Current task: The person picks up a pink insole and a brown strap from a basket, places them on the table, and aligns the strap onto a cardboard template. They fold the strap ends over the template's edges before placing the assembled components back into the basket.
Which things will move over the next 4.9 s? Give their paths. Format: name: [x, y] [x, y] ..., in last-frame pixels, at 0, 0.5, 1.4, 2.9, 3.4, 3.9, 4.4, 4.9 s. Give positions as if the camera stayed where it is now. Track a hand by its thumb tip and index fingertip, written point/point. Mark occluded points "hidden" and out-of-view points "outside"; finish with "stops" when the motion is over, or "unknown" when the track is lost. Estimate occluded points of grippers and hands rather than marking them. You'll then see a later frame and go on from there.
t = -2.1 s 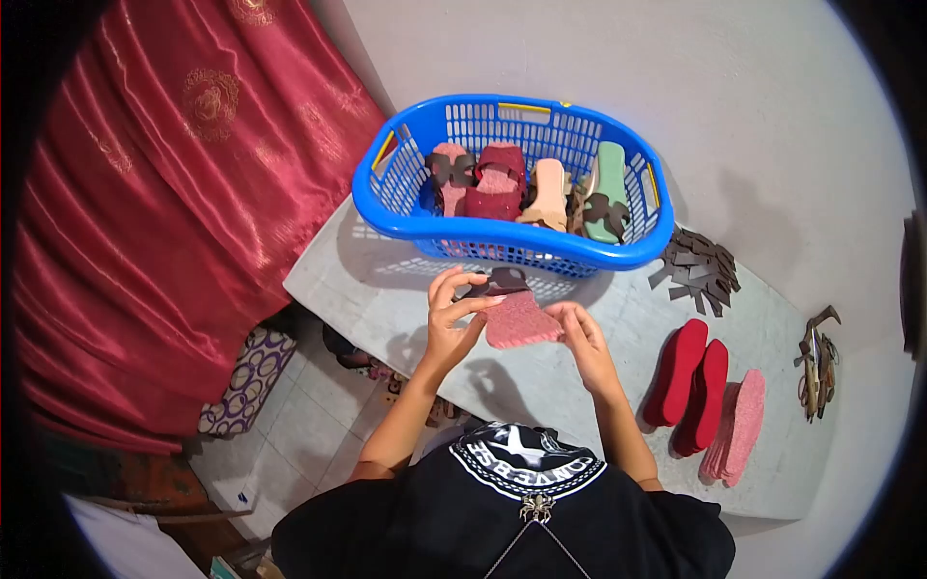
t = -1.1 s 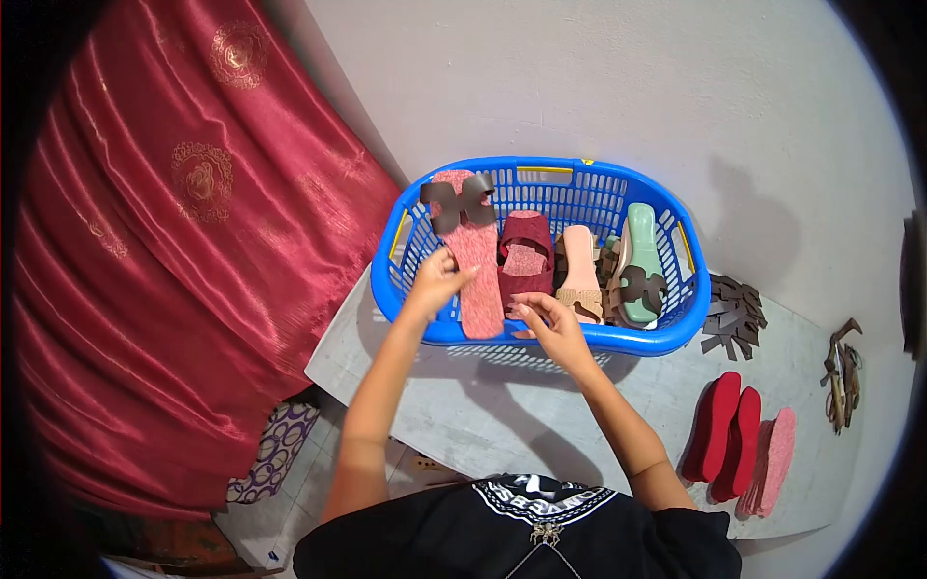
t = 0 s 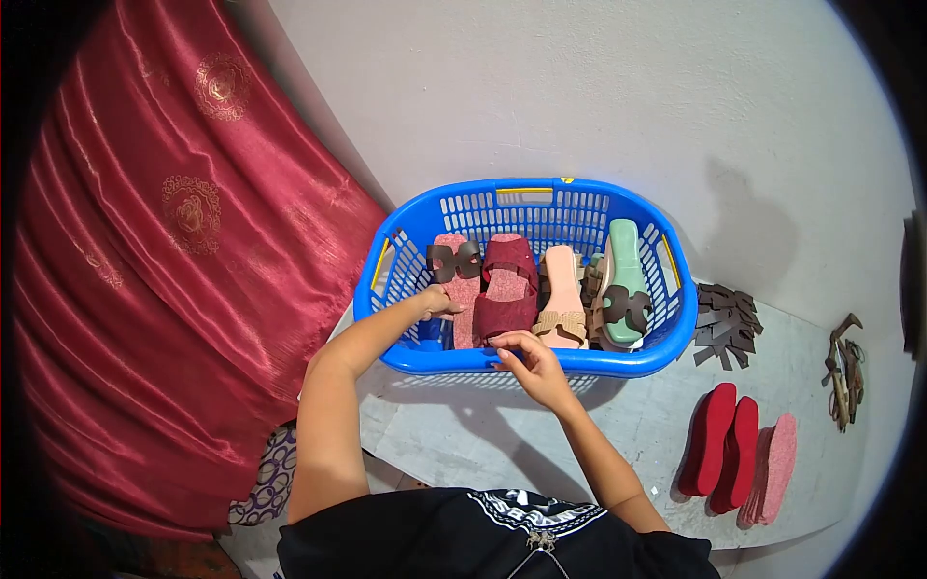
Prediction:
pink sandal with brown strap: [461, 289] [459, 293] [458, 292] [489, 281] stops
pink speckled insole: [782, 466] [782, 466] [782, 466] [786, 472] [781, 468] [812, 462] [756, 416] [719, 377]
left hand: [465, 309]/[464, 298] [462, 312]/[464, 303] [474, 325]/[450, 315] [768, 516]/[777, 499] [769, 512]/[775, 498] [786, 498]/[786, 483] [768, 429]/[768, 424] [735, 384]/[734, 378]
right hand: [503, 353]/[495, 343] [501, 355]/[493, 349] [525, 367]/[515, 359] [780, 499]/[793, 494] [772, 498]/[787, 493] [802, 491]/[816, 487] [768, 465]/[790, 440] [752, 361]/[748, 355]

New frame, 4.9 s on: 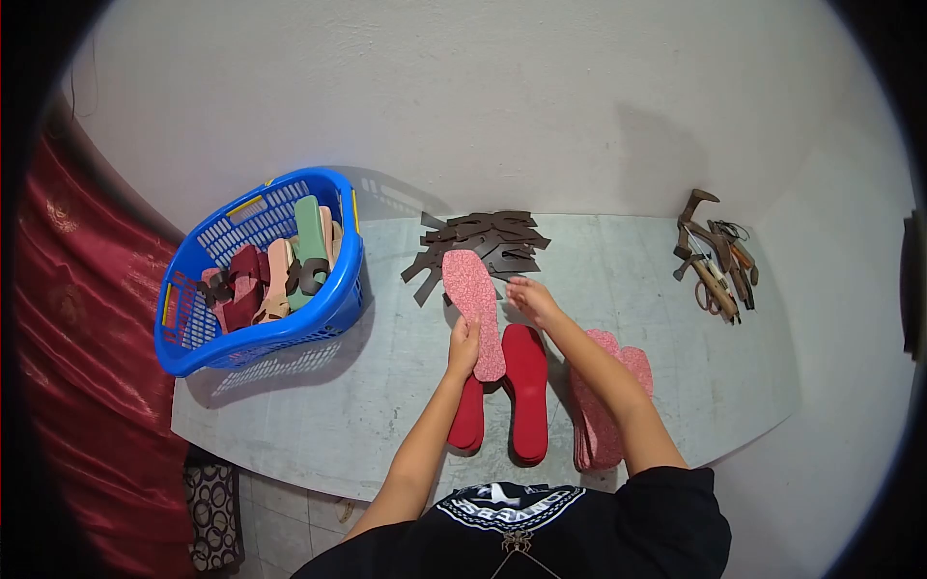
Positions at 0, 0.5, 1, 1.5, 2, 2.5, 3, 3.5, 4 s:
pink speckled insole: [477, 311] [472, 301] [468, 300] [475, 304] [478, 295] [503, 243] [520, 245] [498, 218] [495, 259]
brown H-shaped strap: hidden hidden hidden hidden hidden hidden hidden [532, 281] [524, 261]
left hand: [476, 316]/[481, 309] [475, 316]/[477, 306] [471, 315]/[473, 306] [475, 315]/[476, 308] [474, 300]/[480, 294] [497, 253]/[499, 258] [512, 250]/[516, 255] [486, 226]/[489, 231] [493, 271]/[482, 245]
right hand: [509, 283]/[508, 277] [485, 241]/[486, 248] [507, 216]/[510, 223] [508, 256]/[512, 259] [524, 274]/[528, 282] [522, 268]/[525, 274] [524, 269]/[527, 272] [540, 268]/[541, 272] [548, 268]/[540, 259]

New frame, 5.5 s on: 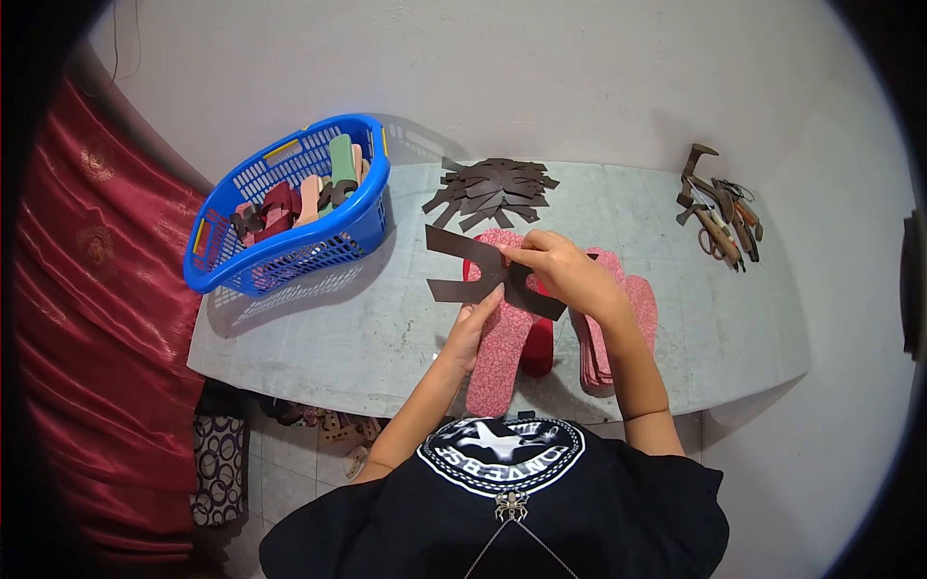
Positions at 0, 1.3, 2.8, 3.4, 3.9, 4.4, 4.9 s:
pink speckled insole: [503, 321] [497, 326] [497, 313] [492, 341] [491, 346] [499, 340] [512, 309]
brown H-shaped strap: [497, 275] [487, 286] [475, 323] [445, 356] [443, 357] [449, 344] [449, 321]
left hand: [496, 289]/[504, 274] [495, 300]/[495, 282] [494, 323]/[493, 315] [484, 348]/[489, 339] [478, 356]/[486, 344] [479, 341]/[490, 301] [489, 324]/[389, 314]
right hand: [535, 270]/[507, 249] [527, 285]/[498, 263] [522, 322]/[543, 267] [523, 362]/[528, 331] [520, 372]/[522, 349] [513, 363]/[524, 345] [526, 349]/[533, 343]

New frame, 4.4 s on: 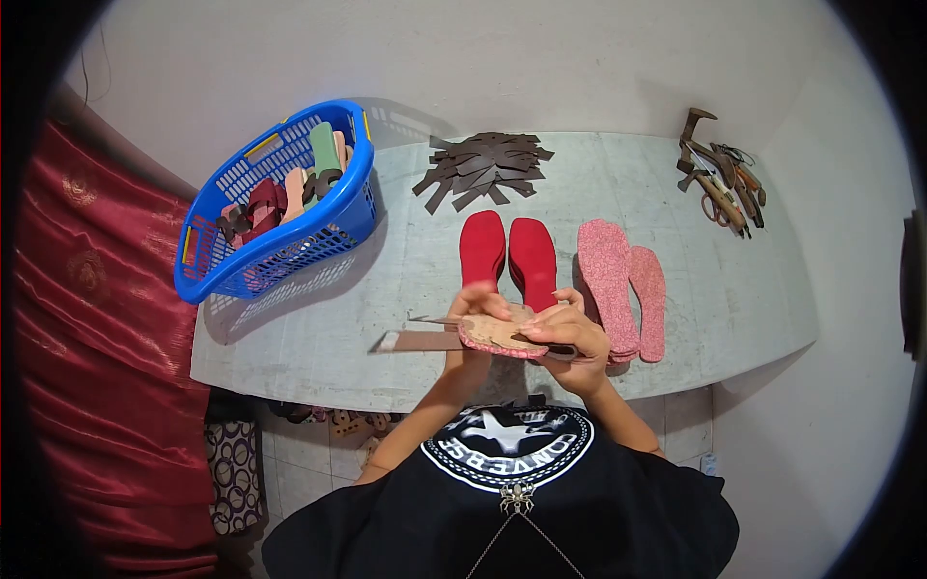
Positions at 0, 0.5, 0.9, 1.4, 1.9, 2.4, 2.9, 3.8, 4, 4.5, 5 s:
pink speckled insole: [504, 331] [515, 297] [540, 289] [536, 301] [535, 303] [534, 304] [533, 304] [531, 300] [526, 302] [530, 287] [545, 264]
brown H-shaped strap: [449, 340] [447, 316] [513, 328] [509, 351] [505, 358] [504, 356] [504, 352] [510, 356] [511, 362] [503, 344] [500, 334]
left hand: [482, 335]/[491, 288] [492, 314]/[380, 313] [499, 338]/[499, 311] [494, 352]/[501, 344] [491, 352]/[495, 350] [490, 349]/[494, 346] [488, 348]/[490, 346] [492, 362]/[499, 360] [499, 369]/[511, 364] [507, 367]/[513, 359] [474, 320]/[506, 309]
right hand: [521, 356]/[532, 337] [534, 338]/[541, 333] [553, 342]/[553, 338] [555, 363]/[555, 361] [556, 369]/[556, 364] [555, 369]/[553, 365] [555, 367]/[554, 363] [555, 369]/[553, 368] [550, 369]/[545, 371] [548, 360]/[542, 359] [543, 348]/[542, 347]

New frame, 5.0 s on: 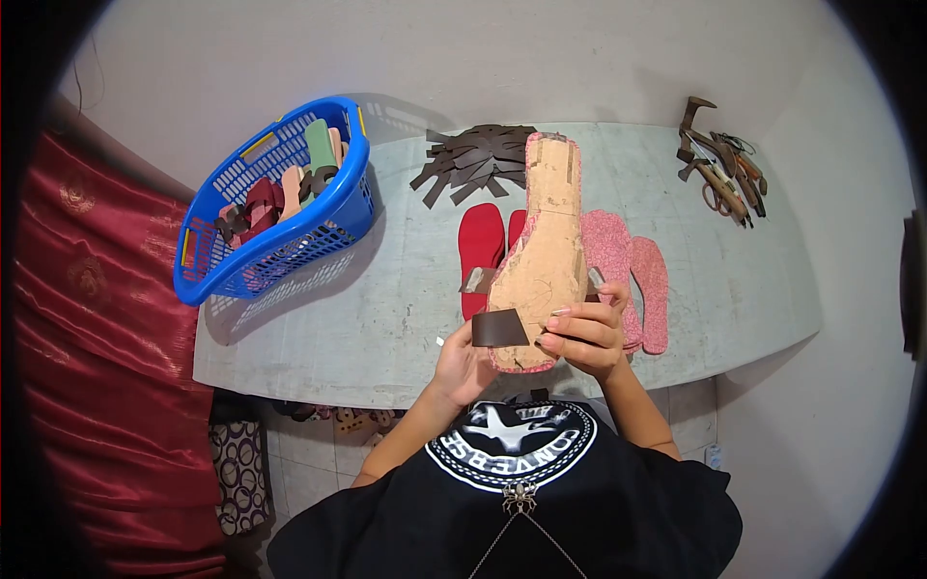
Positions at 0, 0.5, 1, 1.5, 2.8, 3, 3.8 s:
pink speckled insole: [545, 256] [536, 260] [532, 259] [499, 240] [513, 248] stops
left hand: [473, 315]/[506, 303] [448, 292]/[483, 293] [482, 292]/[501, 290] [472, 280]/[481, 276] [490, 296]/[479, 283] [493, 300]/[481, 285] [499, 301]/[489, 287]
right hand: [543, 342]/[542, 342] [541, 347]/[538, 346] [540, 350]/[532, 347] [557, 343]/[556, 321] [552, 317]/[551, 310] [544, 308]/[548, 300] [530, 298]/[545, 281]

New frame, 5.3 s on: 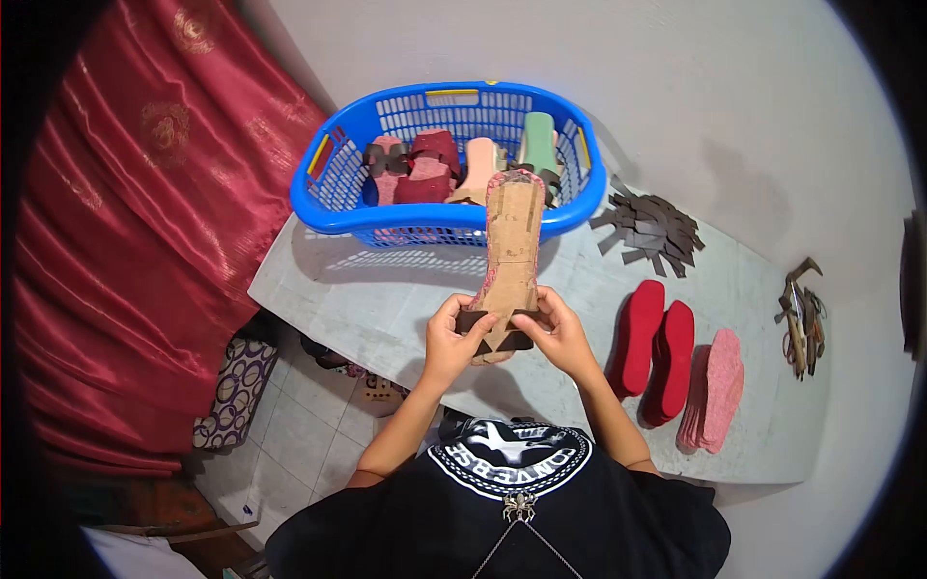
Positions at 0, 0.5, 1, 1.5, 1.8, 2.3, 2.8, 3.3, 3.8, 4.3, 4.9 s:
pink speckled insole: [510, 268] [388, 290] [360, 210] [352, 126] [382, 167] [383, 175] [386, 167] stops
brown H-shaped strap: [503, 331] [389, 238] [369, 169] [349, 99] [385, 143] [384, 157] stops
left hand: [493, 315]/[483, 305] [385, 278]/[382, 276] [358, 233]/[355, 214] [358, 145]/[351, 143] [384, 190]/[375, 182] [385, 203]/[386, 195] [378, 207]/[374, 198] [466, 213]/[470, 191] [663, 399]/[681, 387] [711, 431]/[726, 418] [720, 423]/[714, 419]
right hand: [517, 321]/[520, 293] [457, 264]/[427, 266] [385, 250]/[386, 233] [409, 201]/[414, 187] [422, 200]/[420, 191] [421, 203]/[419, 193] [424, 208]/[422, 199] [503, 254]/[503, 241] [692, 406]/[694, 397] [736, 431]/[747, 429] [717, 418]/[735, 420]

